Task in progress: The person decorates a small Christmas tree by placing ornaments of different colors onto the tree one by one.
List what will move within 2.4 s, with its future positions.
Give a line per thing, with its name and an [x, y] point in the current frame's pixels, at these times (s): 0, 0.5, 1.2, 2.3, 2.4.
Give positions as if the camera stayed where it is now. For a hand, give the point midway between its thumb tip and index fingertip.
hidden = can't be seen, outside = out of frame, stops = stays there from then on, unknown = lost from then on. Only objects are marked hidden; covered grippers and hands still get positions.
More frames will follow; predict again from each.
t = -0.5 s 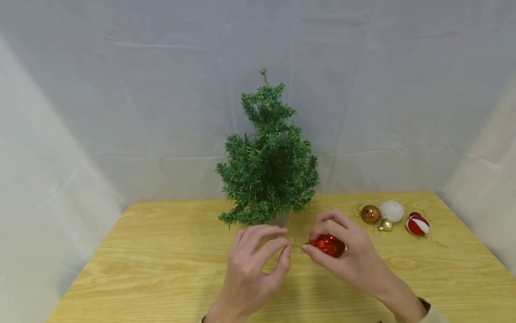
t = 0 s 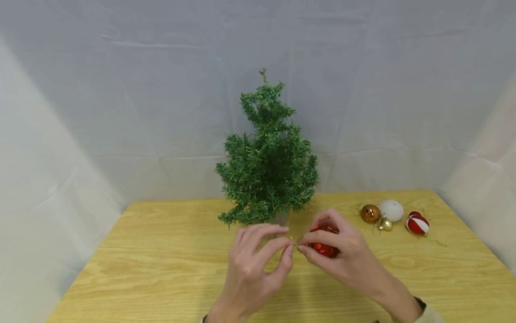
shiny red textured ball ornament: [324, 242] [323, 243] [296, 259] [273, 207] [286, 201]
left hand: [284, 242] [284, 241] [278, 237] [268, 183] [267, 178]
right hand: [294, 245] [292, 246] [294, 238] [286, 187] [285, 183]

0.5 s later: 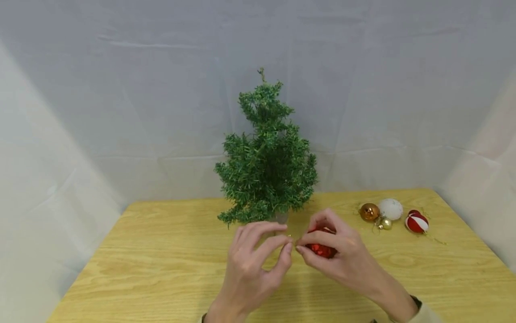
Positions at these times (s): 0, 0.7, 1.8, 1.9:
shiny red textured ball ornament: [322, 242] [295, 258] [272, 206] [285, 200]
left hand: [283, 240] [277, 236] [267, 182] [266, 178]
right hand: [291, 245] [293, 237] [285, 186] [284, 182]

